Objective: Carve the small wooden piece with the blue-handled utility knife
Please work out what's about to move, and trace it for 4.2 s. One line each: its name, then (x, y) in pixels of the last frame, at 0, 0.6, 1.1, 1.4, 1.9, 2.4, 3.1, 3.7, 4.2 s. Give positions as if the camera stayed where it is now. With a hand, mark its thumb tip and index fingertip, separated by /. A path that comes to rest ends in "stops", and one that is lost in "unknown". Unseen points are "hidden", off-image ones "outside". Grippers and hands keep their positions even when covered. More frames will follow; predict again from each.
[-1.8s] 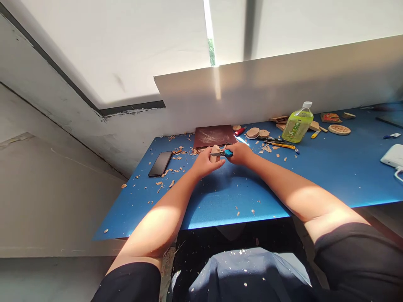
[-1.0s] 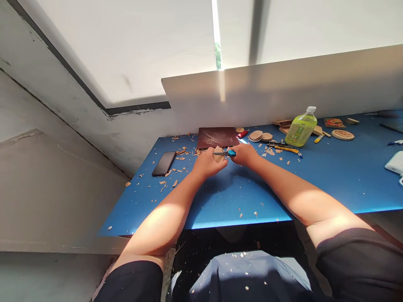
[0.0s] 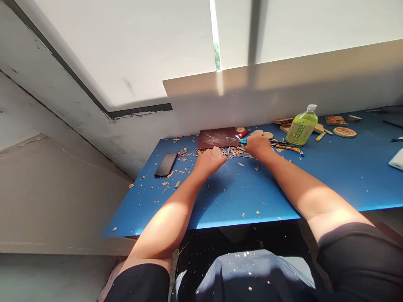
blue-handled utility knife: (242, 141) (232, 152) (235, 147) (231, 153) (232, 151) (233, 150) (233, 151) (232, 147) (235, 145)
right hand: (244, 146)/(247, 146) (232, 153)/(233, 155) (235, 150)/(237, 152) (229, 156)/(230, 159) (232, 154)/(234, 156) (236, 153)/(237, 154) (232, 155)/(234, 158) (236, 151)/(238, 151) (230, 150)/(235, 151)

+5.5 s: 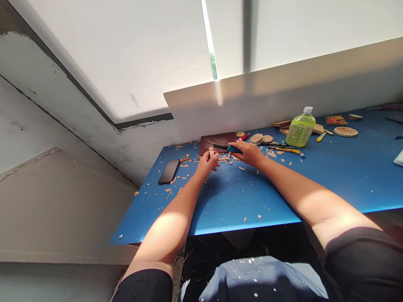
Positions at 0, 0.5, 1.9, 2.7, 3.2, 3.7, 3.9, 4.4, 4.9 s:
blue-handled utility knife: (232, 148) (227, 149) (229, 147) (235, 144) (229, 151) (226, 153) (228, 152) (228, 154) (240, 142)
small round wooden piece: (212, 154) (214, 155) (211, 154) (208, 151) (206, 146) (217, 156) (212, 151) (217, 155) (199, 145)
left hand: (219, 154)/(217, 154) (225, 158)/(219, 156) (220, 157)/(215, 154) (217, 154)/(213, 152) (215, 151)/(212, 149) (227, 162)/(223, 155) (219, 155)/(216, 153) (227, 161)/(221, 156) (208, 149)/(203, 146)
right hand: (232, 154)/(229, 144) (228, 148)/(230, 156) (229, 148)/(237, 157) (229, 149)/(232, 152) (229, 156)/(234, 155) (224, 154)/(233, 162) (224, 156)/(233, 162) (226, 160)/(231, 160) (231, 146)/(236, 149)

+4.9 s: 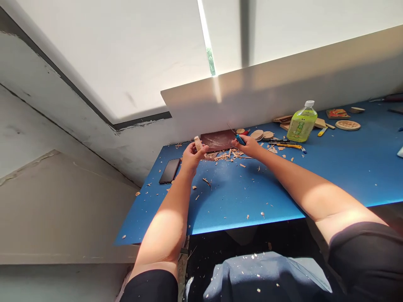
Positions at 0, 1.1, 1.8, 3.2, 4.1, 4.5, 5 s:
blue-handled utility knife: (240, 139) (231, 155) (230, 156) (229, 154) (233, 154) stops
small round wooden piece: (198, 143) (217, 156) (217, 156) (217, 155) (220, 157) stops
left hand: (208, 147)/(202, 144) (228, 162)/(220, 159) (229, 163)/(220, 160) (228, 161)/(216, 158) (229, 164)/(222, 162) (228, 163)/(222, 161) (227, 168)/(219, 160)
right hand: (231, 144)/(236, 146) (232, 159)/(233, 160) (230, 161)/(232, 163) (230, 158)/(232, 160) (234, 159)/(235, 160) (236, 156)/(237, 155) (239, 156)/(239, 155)

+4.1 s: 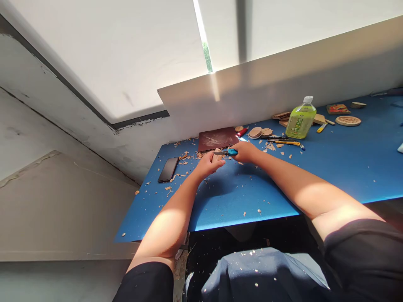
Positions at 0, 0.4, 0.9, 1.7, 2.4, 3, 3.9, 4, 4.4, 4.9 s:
small round wooden piece: (217, 155) (217, 155) (216, 157) (215, 155) (219, 156) (215, 155) (216, 157) (216, 157) (216, 157) (208, 155)
left hand: (226, 162)/(220, 160) (226, 161)/(220, 159) (225, 166)/(217, 158) (227, 163)/(217, 154) (231, 168)/(225, 157) (227, 164)/(220, 157) (226, 167)/(218, 156) (226, 166)/(218, 156) (226, 166)/(218, 155) (212, 157)/(214, 153)
right hand: (232, 157)/(233, 157) (234, 154)/(235, 153) (237, 154)/(237, 153) (231, 148)/(230, 144) (232, 156)/(231, 153) (237, 148)/(239, 145) (234, 155)/(233, 155) (234, 155)/(233, 154) (231, 150)/(234, 150) (234, 151)/(236, 150)

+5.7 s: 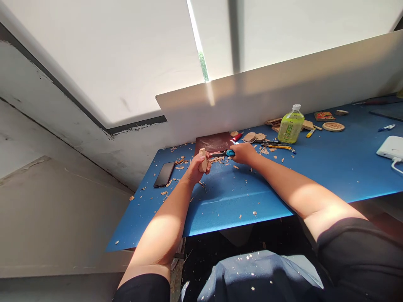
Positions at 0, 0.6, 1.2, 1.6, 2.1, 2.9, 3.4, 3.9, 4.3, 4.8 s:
small round wooden piece: (203, 160) (203, 157) (207, 158) (211, 161) (211, 162) (206, 156) (211, 159) (213, 159) stops
left hand: (205, 157)/(207, 157) (208, 160)/(209, 158) (214, 164)/(214, 159) (220, 170)/(220, 159) (219, 169)/(218, 161) (214, 159)/(210, 159) (222, 168)/(214, 161) (224, 167)/(216, 161) (224, 166)/(215, 162) (224, 170)/(217, 163)
right hand: (232, 156)/(233, 153) (231, 157)/(233, 156) (232, 160)/(232, 159) (232, 160)/(232, 158) (232, 159)/(232, 158) (231, 154)/(235, 155) (223, 161)/(225, 162) (227, 160)/(227, 162) (230, 156)/(231, 155) (226, 163)/(227, 164)

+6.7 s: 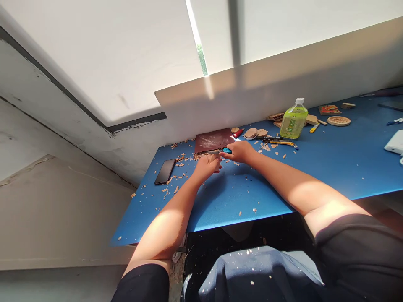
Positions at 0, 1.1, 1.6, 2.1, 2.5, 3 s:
blue-handled utility knife: (226, 151) (225, 150) (226, 148) (235, 138) (225, 151) (224, 149)
left hand: (224, 157)/(222, 159) (219, 163)/(216, 154) (219, 152)/(215, 158) unknown
right hand: (219, 154)/(230, 153) (218, 153)/(229, 154) (219, 151)/(231, 151) (227, 139)/(238, 143) (219, 151)/(230, 154) (218, 151)/(231, 151)

